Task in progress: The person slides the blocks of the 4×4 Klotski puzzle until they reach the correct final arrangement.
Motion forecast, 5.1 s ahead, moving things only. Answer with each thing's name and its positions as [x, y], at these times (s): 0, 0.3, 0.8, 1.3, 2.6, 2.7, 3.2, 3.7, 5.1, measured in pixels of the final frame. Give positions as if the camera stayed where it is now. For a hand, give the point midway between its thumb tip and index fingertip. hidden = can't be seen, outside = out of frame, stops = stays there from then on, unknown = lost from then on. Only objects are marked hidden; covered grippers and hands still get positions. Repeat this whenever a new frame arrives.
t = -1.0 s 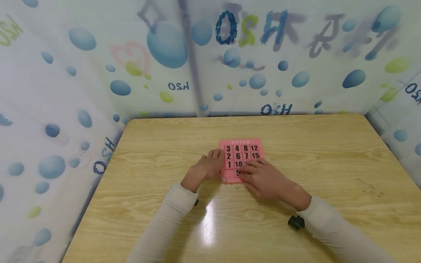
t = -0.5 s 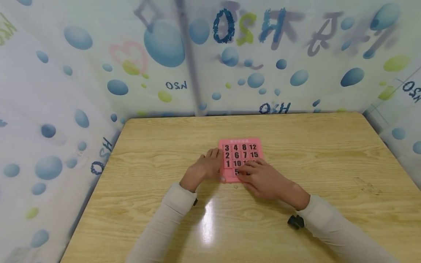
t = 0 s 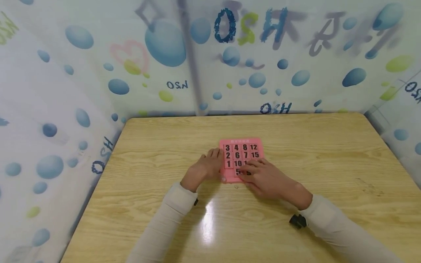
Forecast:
pink number 5 tile: [238, 172] [238, 172] [238, 172] [238, 172] [238, 172] [238, 172] [237, 172] [236, 172] [229, 172]
right hand: [237, 181] [235, 181] [229, 174] [229, 172] [235, 181] stops

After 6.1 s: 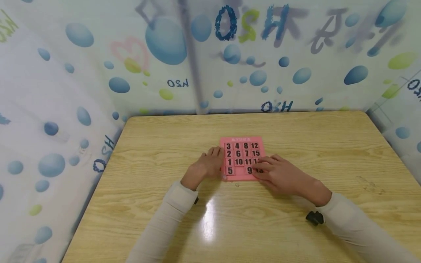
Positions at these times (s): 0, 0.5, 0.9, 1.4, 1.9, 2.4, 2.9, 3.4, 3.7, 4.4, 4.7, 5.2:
pink number 9 tile: [250, 171] [246, 171] [242, 171] stops
pink number 13 tile: [259, 171] [259, 171] [259, 171] [259, 171] [259, 171] [259, 170] [249, 170] stops
right hand: [252, 179] [248, 179] [245, 180] [245, 180] [257, 178] [260, 180] [250, 180] [250, 179] [253, 172] stops

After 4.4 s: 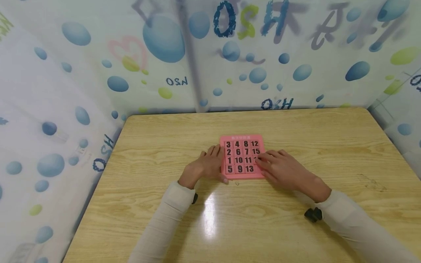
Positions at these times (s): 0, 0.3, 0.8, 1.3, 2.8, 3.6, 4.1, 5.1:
pink number 14 tile: [257, 160] [257, 160] [257, 161] [257, 161] [259, 169] stops
pink number 15 tile: [256, 151] [256, 151] [256, 151] [256, 151] [256, 151] [257, 153] [258, 160] [258, 160]
right hand: [255, 168] [254, 168] [255, 169] [254, 167] [249, 169] [251, 162] [250, 168] [248, 153]

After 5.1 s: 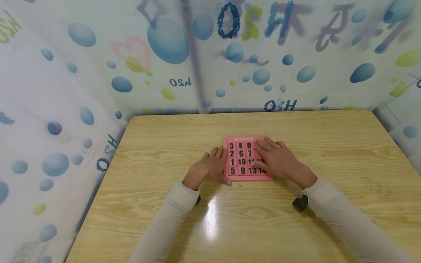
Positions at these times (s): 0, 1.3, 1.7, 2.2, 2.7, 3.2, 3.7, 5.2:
pink number 8 tile: [249, 145] [250, 145] [257, 145] stops
right hand: [251, 154] [244, 155] [252, 154] [236, 154] [239, 155] [242, 155] unknown

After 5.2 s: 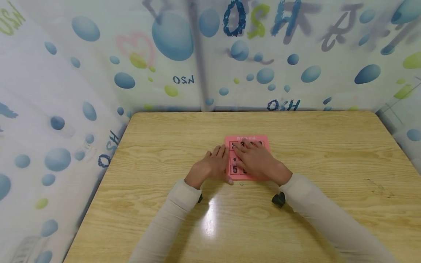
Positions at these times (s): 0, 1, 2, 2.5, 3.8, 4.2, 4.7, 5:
pink number 5 tile: [235, 170] [235, 170] [235, 165] [234, 161] stops
pink number 13 tile: hidden hidden hidden hidden hidden [254, 170] [245, 170] [245, 170]
right hand: [230, 155] [231, 164] [231, 176] [232, 171] [242, 180] [253, 180] [245, 180] [252, 177]

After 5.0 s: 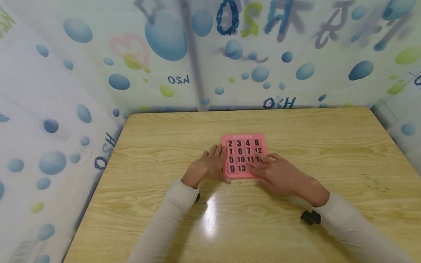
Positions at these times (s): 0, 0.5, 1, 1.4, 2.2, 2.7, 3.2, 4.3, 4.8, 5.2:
pink number 15 tile: [259, 159] [259, 159] [259, 159] [259, 159] [260, 161] [261, 167] stops
pink number 12 tile: [259, 150] [259, 150] [259, 150] [259, 150] [259, 150] [259, 150] [258, 151] [260, 159] [260, 159] hidden
right hand: [249, 175] [259, 175] [252, 176] [259, 167] [259, 169] [260, 173] [257, 160] [254, 154] [254, 159] [244, 152]

